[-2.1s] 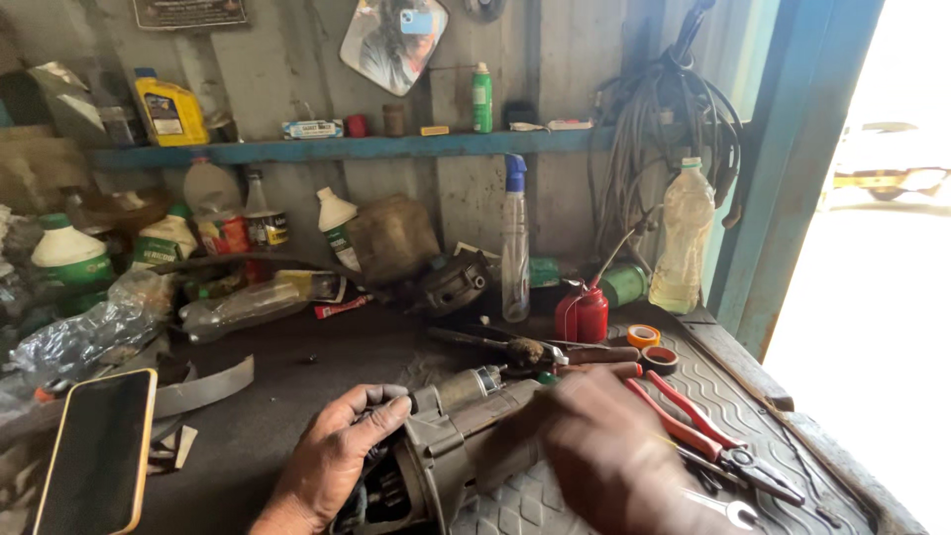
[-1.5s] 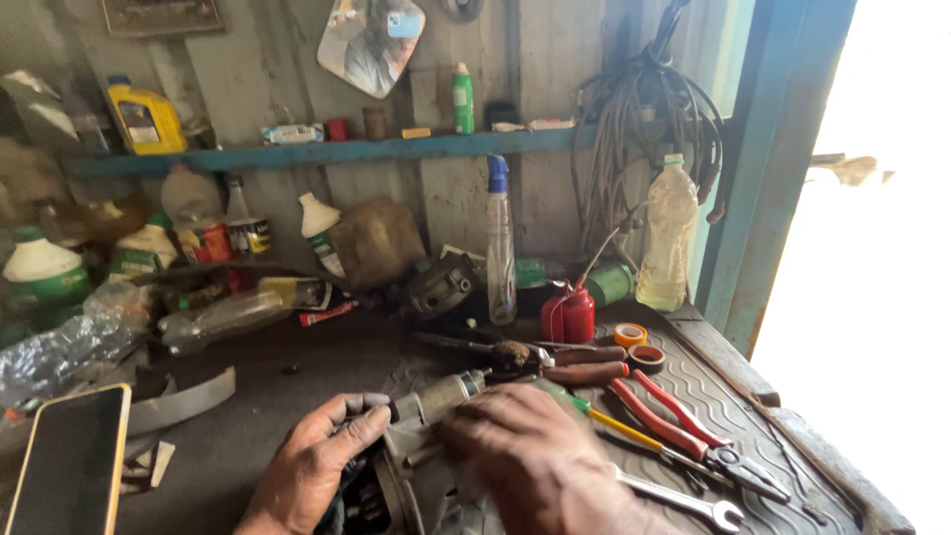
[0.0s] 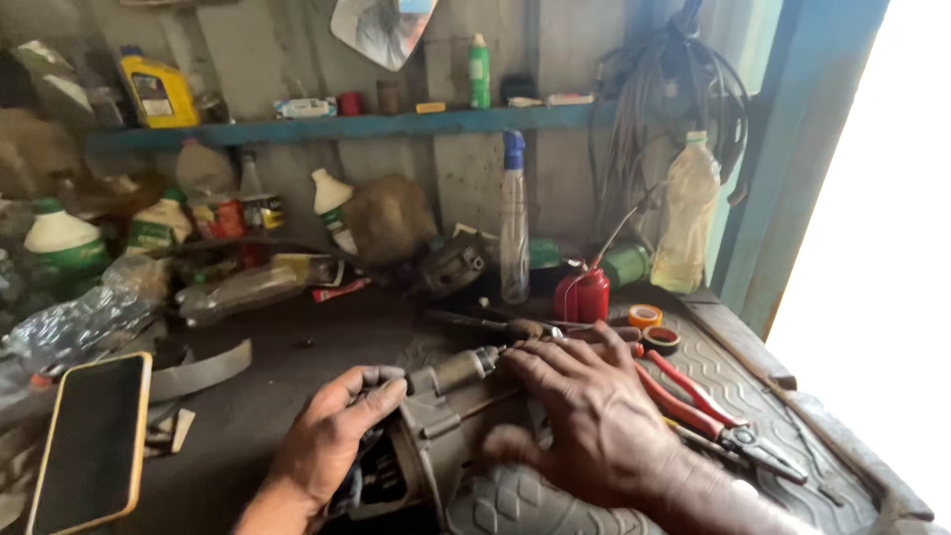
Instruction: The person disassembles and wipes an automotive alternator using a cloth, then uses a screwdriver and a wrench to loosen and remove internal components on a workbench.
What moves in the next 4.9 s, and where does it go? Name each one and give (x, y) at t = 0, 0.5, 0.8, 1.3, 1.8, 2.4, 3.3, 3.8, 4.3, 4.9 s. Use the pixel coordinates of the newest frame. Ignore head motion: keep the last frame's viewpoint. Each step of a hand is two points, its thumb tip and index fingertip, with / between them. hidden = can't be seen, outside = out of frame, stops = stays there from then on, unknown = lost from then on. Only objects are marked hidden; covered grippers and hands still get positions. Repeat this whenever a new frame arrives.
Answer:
grey metal starter motor: (443, 428) (435, 420) (429, 422) (446, 418) (448, 421) (454, 419) (463, 431) (455, 438) (457, 437) (452, 415)
left hand: (393, 384)/(406, 388) (385, 380)/(402, 384) (377, 378)/(396, 380) (391, 372)/(407, 383) (393, 374)/(406, 387) (408, 377)/(421, 412) (412, 386)/(408, 389) (420, 396)/(423, 417) (418, 407)/(399, 399) (401, 381)/(389, 394)
right hand: (494, 449)/(511, 352) (472, 465)/(487, 361) (464, 469)/(477, 358) (481, 434)/(501, 347) (509, 403)/(508, 350) (522, 394)/(535, 380) (605, 345)/(589, 318) (504, 447)/(481, 385) (536, 461)/(505, 370) (456, 478)/(432, 411)

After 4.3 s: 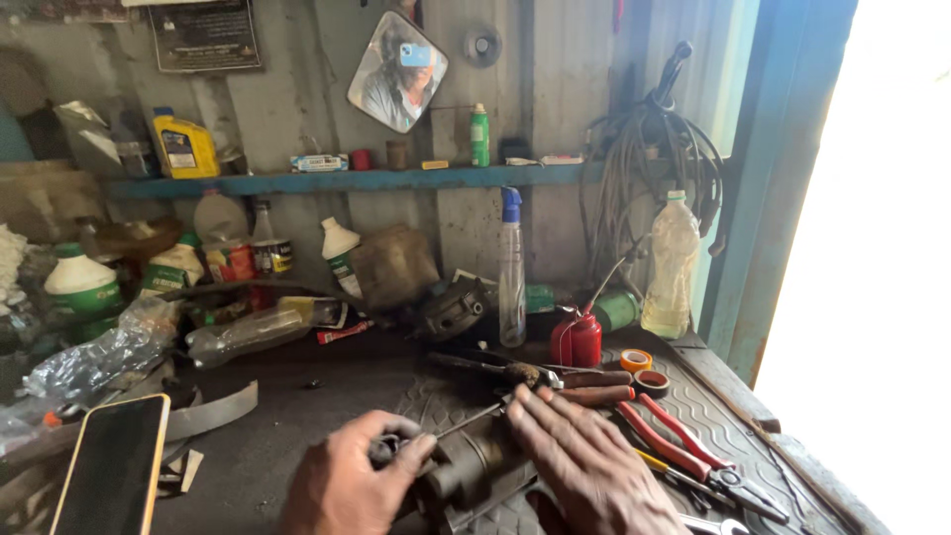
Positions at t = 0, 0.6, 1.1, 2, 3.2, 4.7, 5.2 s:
grey metal starter motor: (468, 473) (463, 450) (457, 452) (445, 474) (454, 468) (452, 478) (442, 485)
left hand: (431, 441)/(412, 433) (416, 415)/(403, 429) (429, 431)/(416, 433) (421, 423)/(410, 431) (420, 420)/(409, 430) (446, 429)/(435, 452) (447, 435)/(437, 447)
right hand: (545, 497)/(517, 406) (470, 512)/(448, 444) (471, 516)/(442, 450) (471, 505)/(444, 434) (502, 490)/(486, 417) (485, 520)/(449, 488) outside/(463, 529)

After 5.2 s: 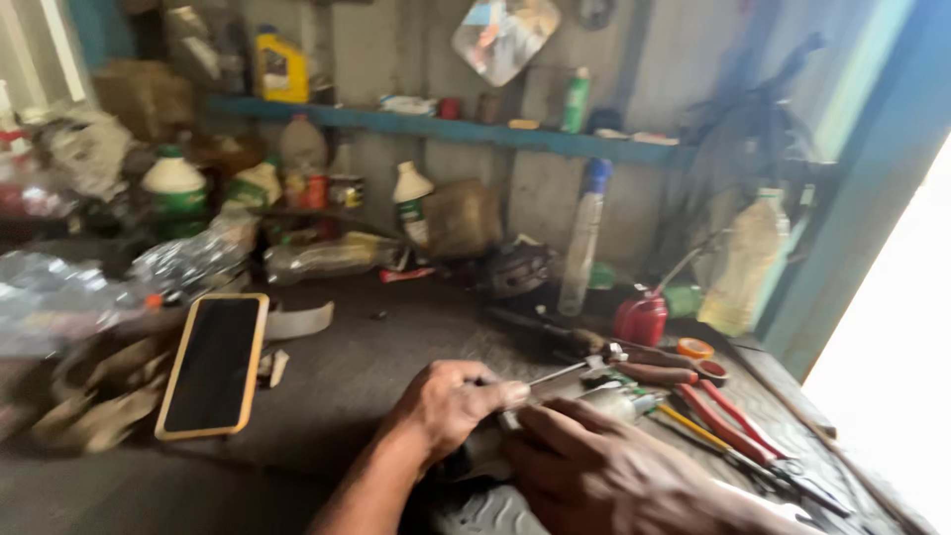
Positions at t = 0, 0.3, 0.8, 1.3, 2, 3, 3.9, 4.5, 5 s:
grey metal starter motor: (502, 438) (489, 444) (500, 440) (526, 439) (528, 433) (525, 443) (543, 461) (552, 434) (549, 444)
reddish-brown sandpaper piece: hidden hidden hidden hidden (629, 484) (600, 432) (602, 397) (603, 381) (620, 495)
left hand: (515, 392)/(496, 404) (512, 395)/(494, 411) (517, 394)/(503, 406) (515, 402)/(496, 419) (514, 393)/(501, 410) (519, 399)/(499, 413) (526, 407)/(516, 410) (520, 409)/(481, 440) (499, 371)/(490, 412)
right hand: (559, 506)/(540, 478) (560, 511)/(522, 468) (570, 510)/(543, 481) (675, 429)/(663, 425) (654, 478)/(635, 465) (620, 445)/(623, 413) (632, 494)/(629, 468) (613, 394)/(610, 387) (639, 505)/(633, 484)

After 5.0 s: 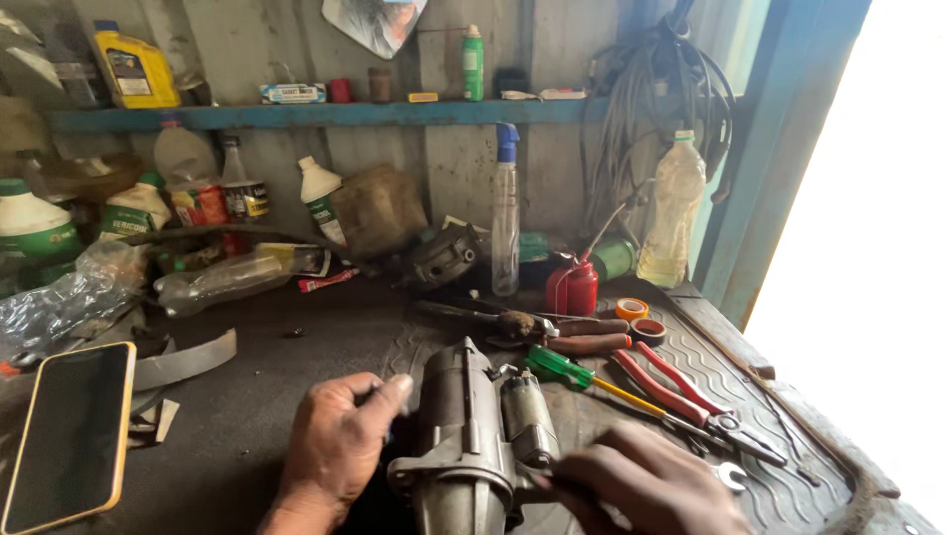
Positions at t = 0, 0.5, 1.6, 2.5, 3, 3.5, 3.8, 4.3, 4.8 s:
grey metal starter motor: (470, 443) (468, 440) (466, 428) (475, 433) (468, 432) (462, 426) (474, 429) (459, 432) (446, 450)
reddish-brown sandpaper piece: (547, 484) (523, 479) hidden (581, 386) (522, 463) (516, 449) (541, 440) (539, 448) (533, 465)
left hand: (405, 374)/(404, 419) (417, 389)/(404, 435) (450, 396)/(427, 438) (445, 403)/(415, 435) (441, 397)/(421, 441) (433, 400)/(413, 428) (442, 399)/(411, 437) (412, 446)/(431, 414) (369, 448)/(407, 422)
right hand: (567, 493)/(560, 471) (554, 489)/(538, 478) (534, 423)/(535, 392) (585, 393)/(574, 375) (535, 470)/(531, 447) (547, 454)/(531, 439) (565, 446)/(538, 426) (572, 473)/(551, 443) (557, 466)/(541, 454)

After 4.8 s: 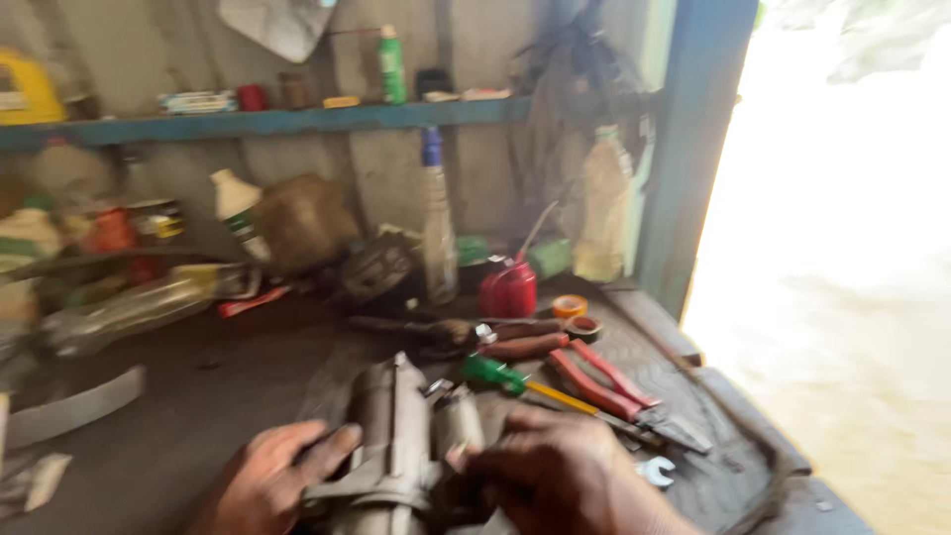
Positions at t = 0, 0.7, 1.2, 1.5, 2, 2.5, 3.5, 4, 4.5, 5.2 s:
grey metal starter motor: (398, 461) (412, 448) (397, 442) (391, 442) (396, 436) (408, 432) (407, 435) (406, 431) (383, 423) (386, 426)
reddish-brown sandpaper piece: (470, 476) (461, 425) hidden hidden hidden (478, 411) (473, 443) (455, 443) (435, 443) hidden
left hand: (315, 468)/(354, 437) (355, 421)/(326, 437) (328, 466)/(350, 416) (337, 421)/(338, 411) (348, 366)/(353, 374) (372, 357)/(363, 398) (368, 359)/(368, 382) (390, 374)/(394, 375) (364, 369)/(387, 363) (371, 378)/(396, 370)
right hand: (495, 473)/(478, 463) (511, 424)/(441, 415) (493, 417)/(460, 403) (490, 432)/(466, 412) (503, 439)/(494, 423) (496, 427)/(477, 408) (497, 447)/(474, 427) (474, 464)/(483, 470) (471, 459)/(452, 432) (449, 440)/(443, 403)

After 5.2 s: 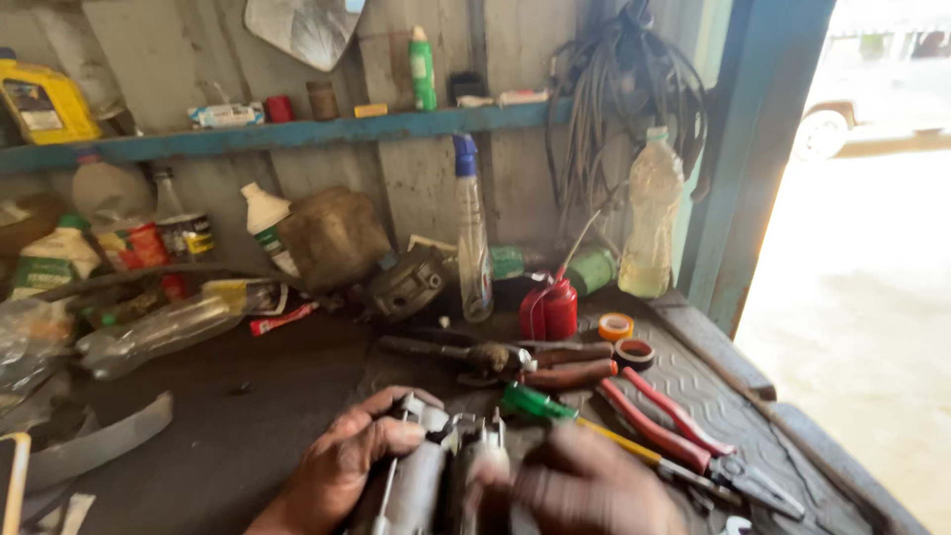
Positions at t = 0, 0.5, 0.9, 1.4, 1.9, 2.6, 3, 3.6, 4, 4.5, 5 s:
grey metal starter motor: (423, 481) (427, 490) (420, 496) (419, 494) (424, 492) (422, 490) (427, 494) (428, 485) (439, 484) (437, 492) (439, 494)
reddish-brown sandpaper piece: hidden hidden (478, 517) (530, 481) (548, 473) (539, 504) (526, 496) (496, 513) (512, 474) (504, 495) (507, 498)
left hand: (408, 425)/(435, 413) (405, 425)/(429, 401) (398, 432)/(426, 412) (395, 433)/(420, 410) (398, 422)/(421, 400) (397, 432)/(422, 405) (402, 416)/(413, 400) (403, 428)/(430, 409) (410, 429)/(434, 411) (410, 435)/(439, 418) (415, 428)/(437, 409)
right hand: (503, 519)/(494, 471) (510, 514)/(488, 483) (506, 526)/(489, 504) (576, 491)/(554, 476) (576, 492)/(557, 443) (552, 505)/(529, 484) (535, 499)/(522, 480) (490, 513)/(497, 497) (505, 503)/(517, 491) (498, 509)/(507, 489) (492, 509)/(504, 497)

